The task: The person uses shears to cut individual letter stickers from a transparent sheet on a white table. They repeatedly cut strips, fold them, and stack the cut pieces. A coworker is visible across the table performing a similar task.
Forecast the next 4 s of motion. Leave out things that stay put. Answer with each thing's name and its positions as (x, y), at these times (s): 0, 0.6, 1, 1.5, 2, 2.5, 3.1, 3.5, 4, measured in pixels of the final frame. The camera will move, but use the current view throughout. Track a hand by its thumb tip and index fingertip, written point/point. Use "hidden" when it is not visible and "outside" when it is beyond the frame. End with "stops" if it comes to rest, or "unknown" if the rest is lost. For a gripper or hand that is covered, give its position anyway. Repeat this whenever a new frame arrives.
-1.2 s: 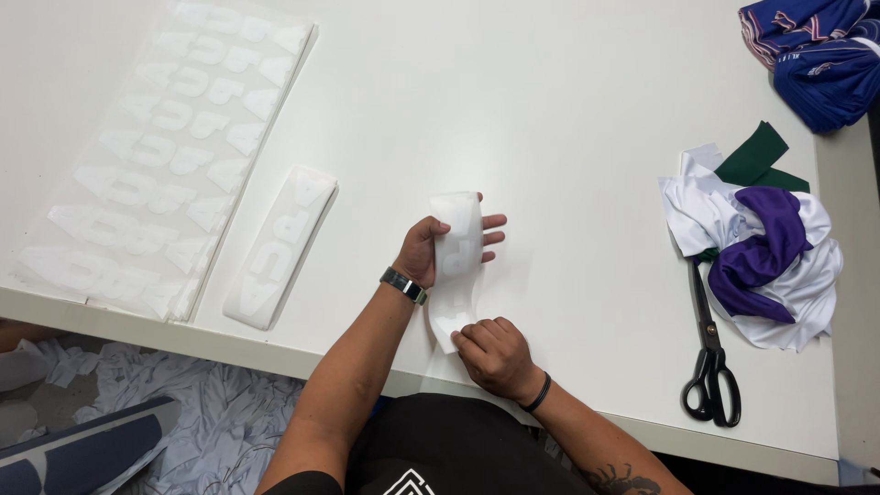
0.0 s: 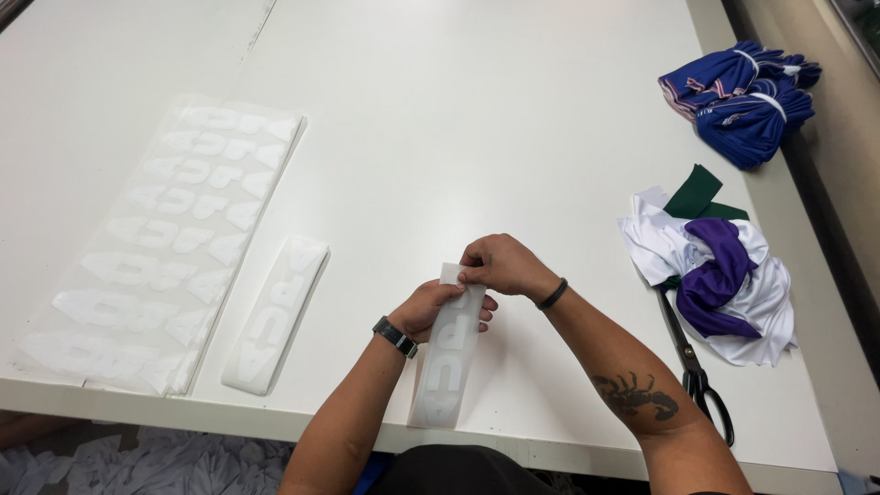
cut strip of white letter stickers: (450, 346) (321, 303) (263, 316) (276, 308) (277, 311) (279, 311) (271, 315) stops
transparent sheet of white letters: (175, 247) (175, 247) (175, 247) (175, 247) (175, 247) (175, 247) (175, 247) (178, 232) (181, 223)
left hand: (463, 283)/(485, 283) (296, 366)/(291, 357) (235, 368)/(214, 365) (287, 370)/(232, 331) (285, 374)/(233, 339) (283, 374)/(237, 340) (241, 308)/(198, 289) (210, 279)/(204, 284) (179, 264)/(159, 231)
right hand: (461, 275)/(466, 273) (332, 234)/(341, 235) (271, 250)/(282, 245) (294, 269)/(282, 234) (321, 278)/(259, 268) (318, 265)/(257, 257) (470, 351)/(476, 297) (491, 367)/(494, 330) (505, 359)/(496, 333)

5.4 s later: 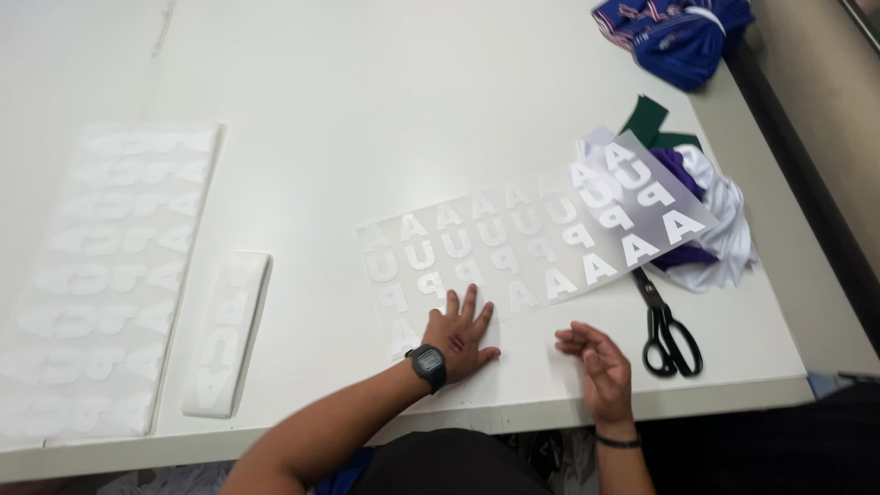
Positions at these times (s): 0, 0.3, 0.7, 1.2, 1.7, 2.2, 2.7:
transparent sheet of white letters: (529, 241) (500, 252) (478, 224) (505, 224) (522, 226) (516, 228) (511, 227)
black shears: (657, 311) (657, 311) (645, 300) (604, 376) (485, 424) (479, 405) (479, 402)
left hand: (492, 348)/(485, 301) (460, 345)/(453, 304) (448, 319)/(437, 282) (479, 320)/(470, 282) (414, 337)/(406, 307) (425, 346)/(414, 312) (425, 349)/(414, 314)
right hand: (585, 348)/(573, 322) (632, 318)/(639, 305) (642, 347)/(666, 326) (652, 373)/(630, 350) (543, 477)/(533, 485) (510, 453)/(524, 469) (509, 458)/(523, 472)

